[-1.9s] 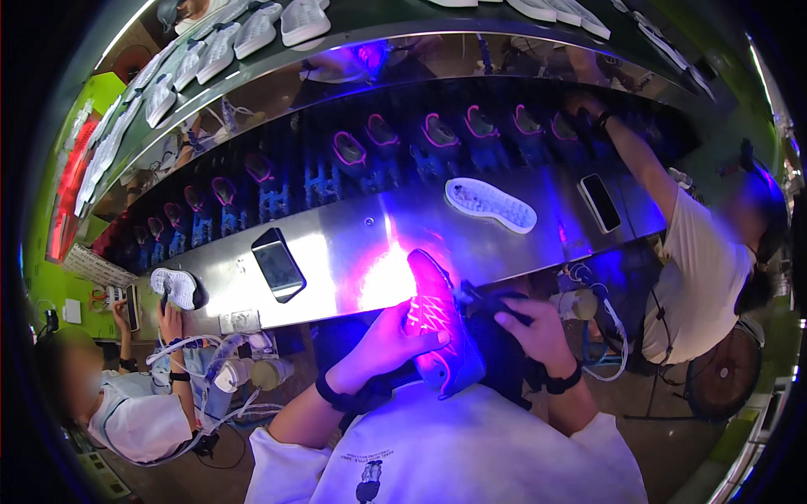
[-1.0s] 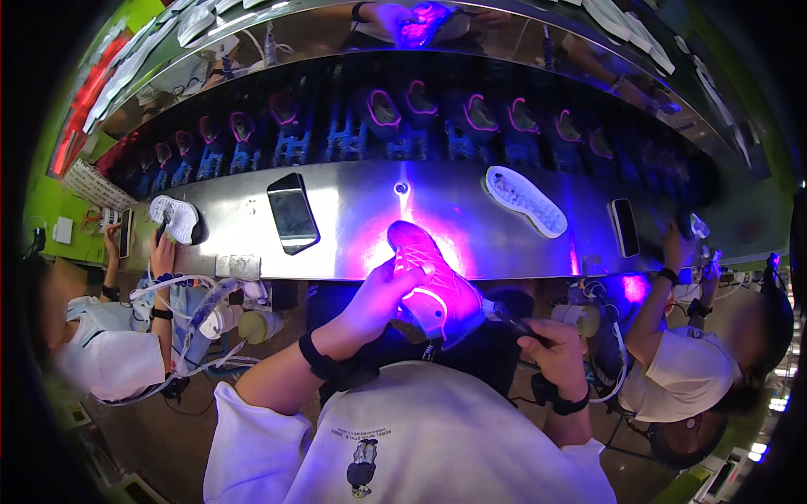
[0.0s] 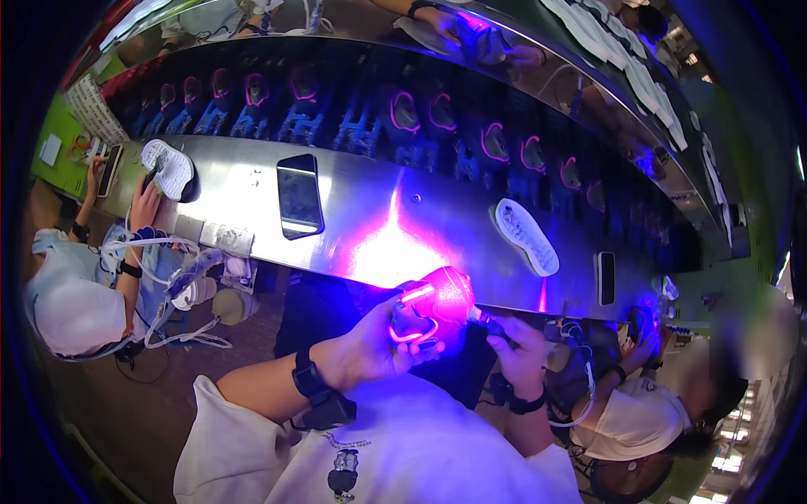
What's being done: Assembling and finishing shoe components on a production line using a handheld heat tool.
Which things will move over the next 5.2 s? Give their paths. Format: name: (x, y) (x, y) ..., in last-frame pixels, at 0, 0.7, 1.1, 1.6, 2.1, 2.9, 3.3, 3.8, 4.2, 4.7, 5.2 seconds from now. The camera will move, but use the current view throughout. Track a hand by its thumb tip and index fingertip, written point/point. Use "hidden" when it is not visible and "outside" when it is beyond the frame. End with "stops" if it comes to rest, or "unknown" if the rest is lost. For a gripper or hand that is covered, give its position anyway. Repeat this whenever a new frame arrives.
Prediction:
black handheld brush tool with hose: (492, 326) (483, 326) (531, 304) (525, 290) (524, 307) (474, 305) (463, 317) (469, 334) (480, 343) (497, 349) (500, 350)
dark shoe upper with pink laces: (432, 306) (457, 269) (342, 100) (349, 89) stops
dark shoe upper with pink laces: (441, 113) (441, 113) (441, 113) (423, 127) (438, 219) (411, 302) (412, 307) (417, 308) (427, 305) (448, 301) (453, 298)
left hand: (411, 290)/(448, 313) (419, 274)/(421, 208) (362, 86)/(344, 85) (439, 125)/(433, 87) (415, 261)/(450, 224) (426, 345)/(425, 305) (407, 343)/(424, 319) (415, 342)/(433, 317) (442, 345)/(454, 302) (476, 330)/(481, 281) (482, 324)/(484, 278)
right hand: (486, 339)/(490, 318) (479, 345)/(484, 324) (521, 329)/(532, 311) (516, 315)/(526, 299) (518, 326)/(529, 311) (479, 319)/(483, 306) (464, 330)/(466, 318) (473, 345)/(471, 333) (484, 356)/(480, 345) (496, 362)/(488, 353) (499, 365)/(495, 354)

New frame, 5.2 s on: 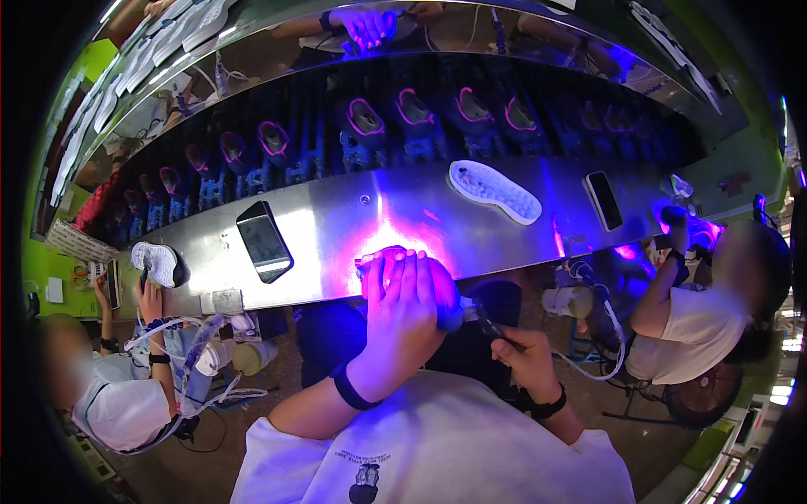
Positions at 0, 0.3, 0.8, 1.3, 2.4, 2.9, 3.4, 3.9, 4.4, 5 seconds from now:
black handheld brush tool with hose: (489, 325) (505, 313) (498, 255) (484, 257) (503, 278) (484, 277) (505, 328) (517, 310) (500, 285) (498, 291)
dark shoe upper with pink laces: (411, 290) (423, 269) (395, 229) (417, 278) (443, 296) (426, 295) (435, 290) (428, 293) (410, 301) (417, 302)
left hand: (448, 307)/(425, 260) (467, 286)/(432, 235) (435, 263)/(413, 195) (422, 326)/(411, 241) (448, 343)/(443, 275) (436, 319)/(429, 283) (438, 307)/(404, 268) (421, 278)/(425, 279) (393, 282)/(424, 286) (396, 289)/(443, 301)
right hand: (491, 343)/(486, 330) (500, 329)/(504, 313) (495, 274)/(499, 255) (488, 277)/(484, 257) (506, 293)/(503, 277) (489, 296)/(486, 284) (513, 344)/(507, 330) (527, 325)/(527, 303) (515, 300)/(511, 274) (496, 307)/(495, 282)

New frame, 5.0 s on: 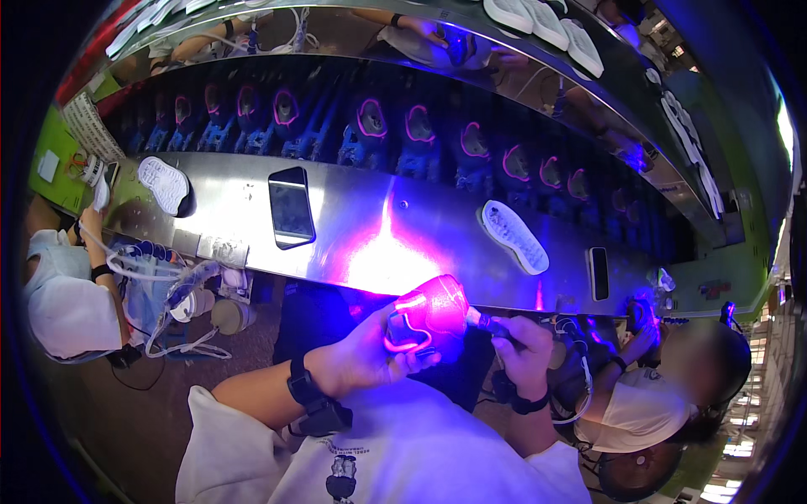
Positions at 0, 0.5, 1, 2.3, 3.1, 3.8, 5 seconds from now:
black handheld brush tool with hose: (494, 328) (507, 316) (509, 338) (523, 291) (540, 301) (466, 287) (485, 334)
dark shoe upper with pink laces: (429, 318) (461, 324) (475, 336) (313, 122) (333, 108) stops
dark shoe upper with pink laces: (419, 127) (419, 127) (419, 127) (419, 127) (479, 287) (441, 303) (480, 307)
left hand: (402, 298)/(442, 322) (426, 299)/(467, 322) (435, 307)/(474, 330) (347, 94)/(342, 88) (451, 296)/(473, 275) (429, 345)/(429, 311) (454, 337)/(460, 299)
right hand: (488, 341)/(494, 319) (514, 335)/(521, 312) (512, 349)/(515, 331) (515, 317)/(523, 300) (536, 318)/(533, 310) (469, 305)/(470, 293) (488, 346)/(484, 334)

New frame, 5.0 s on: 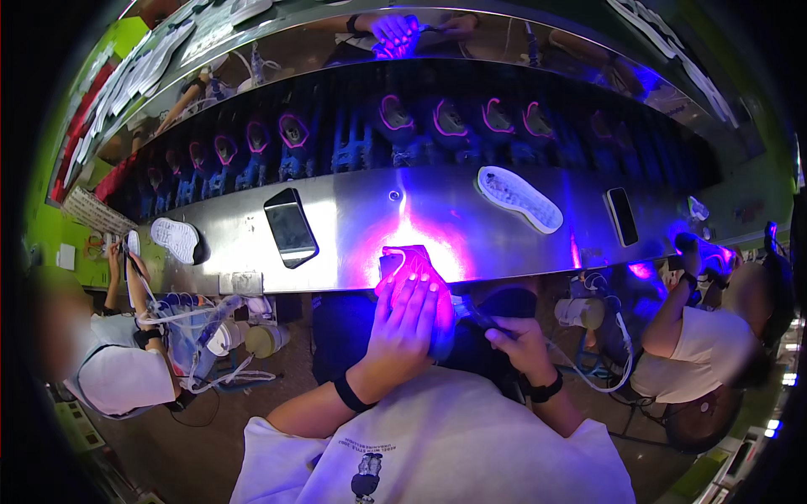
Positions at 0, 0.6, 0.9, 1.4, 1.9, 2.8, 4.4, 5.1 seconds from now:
black handheld brush tool with hose: (482, 320) (512, 324) (525, 292) (508, 262) (513, 275) (517, 320) (518, 292) (551, 260)
dark shoe upper with pink laces: (419, 300) (451, 272) (448, 248) (430, 240) (461, 293) (442, 273) (436, 285) (300, 147)
left hand: (439, 330)/(431, 289) (481, 292)/(460, 247) (483, 275)/(462, 220) (427, 285)/(424, 213) (458, 339)/(460, 275) (445, 292)/(425, 258) (418, 273)/(455, 278) (317, 115)/(306, 116)
right hand: (486, 334)/(482, 319) (506, 343)/(506, 329) (527, 308)/(532, 290) (507, 281)/(505, 267) (519, 294)/(514, 277) (522, 332)/(516, 320) (512, 309)/(509, 287) (550, 285)/(555, 271)

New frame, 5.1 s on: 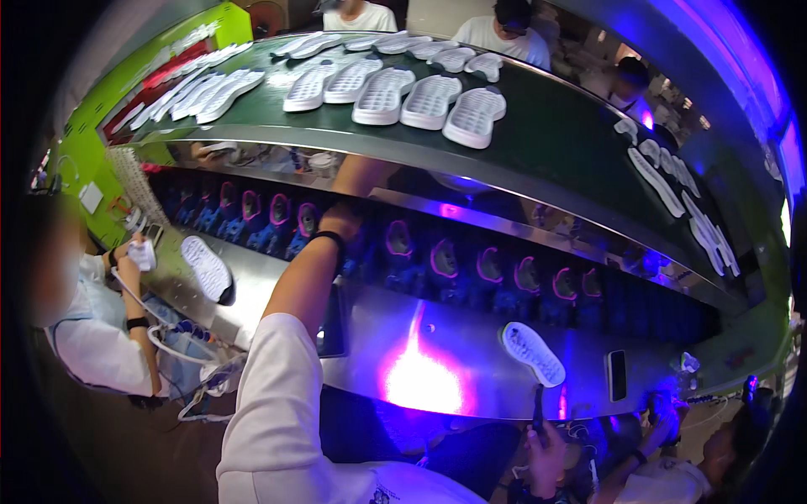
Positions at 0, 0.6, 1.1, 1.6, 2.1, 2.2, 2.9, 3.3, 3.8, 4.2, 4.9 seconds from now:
black handheld brush tool with hose: (538, 411) (540, 408) (547, 409) (478, 405) (480, 416) (481, 422) (492, 450) (509, 459) (543, 421) (535, 404) (527, 425)
dark shoe upper with pink laces: (345, 242) (330, 228) stops
dark shoe upper with pink laces: (444, 261) (458, 276) (475, 412) (438, 422) (436, 423) (436, 424) (466, 428) (495, 421) (503, 391) (496, 383) (504, 436)
left hand: (369, 211)/(359, 206) (447, 276)/(443, 246) (457, 411)/(480, 392) (429, 450)/(436, 427) (427, 453)/(443, 435) (428, 453)/(444, 434) (457, 450)/(474, 421) (494, 437)/(501, 399) (514, 412)/(514, 360) (465, 410)/(491, 358) (490, 463)/(497, 416)
right hand: (531, 433)/(539, 421) (528, 429)/(536, 413) (538, 427)/(543, 413) (480, 422)/(482, 411) (485, 431)/(488, 419) (485, 434)/(488, 422) (495, 462)/(492, 449) (507, 471)/(502, 462) (540, 435)/(548, 420) (533, 419)/(534, 408) (528, 441)/(530, 427)

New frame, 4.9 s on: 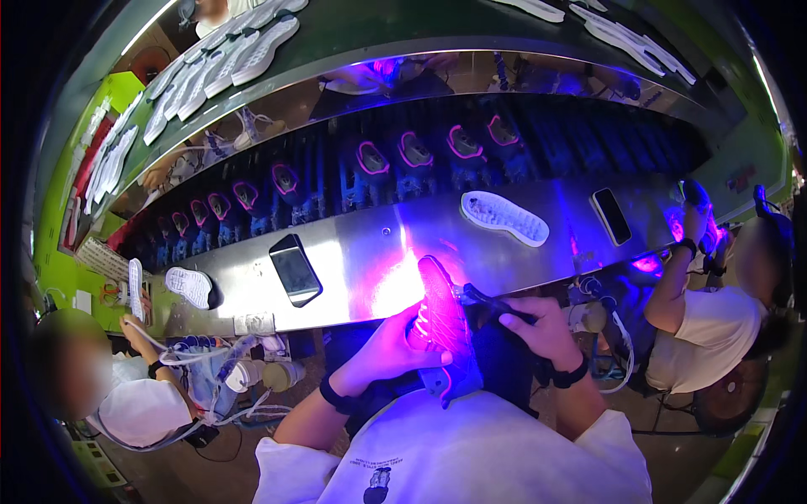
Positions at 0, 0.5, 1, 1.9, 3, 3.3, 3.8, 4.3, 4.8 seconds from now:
black handheld brush tool with hose: (492, 304) (493, 308) (506, 328) (496, 303) (536, 273) (530, 258) (541, 274) (538, 274) (471, 284)
dark shoe upper with pink laces: (444, 325) (450, 326) (423, 296) (427, 316) (314, 188) (306, 177) stops
dark shoe upper with pink laces: (414, 151) (414, 151) (414, 151) (414, 151) (414, 151) (414, 151) (415, 220) (446, 284) (415, 306)
left hand: (450, 362)/(445, 304) (448, 341)/(439, 309) (428, 305)/(409, 278) (405, 308)/(444, 319) (315, 162)/(305, 162) (352, 144)/(337, 132) (427, 252)/(426, 197) (446, 295)/(459, 265) (443, 346)/(436, 317)
right hand: (501, 322)/(497, 306) (499, 323)/(496, 306) (513, 342)/(509, 329) (504, 319)/(497, 296) (538, 297)/(540, 283) (531, 282)/(531, 267) (540, 297)/(541, 280) (539, 293)/(539, 278) (481, 299)/(481, 287)

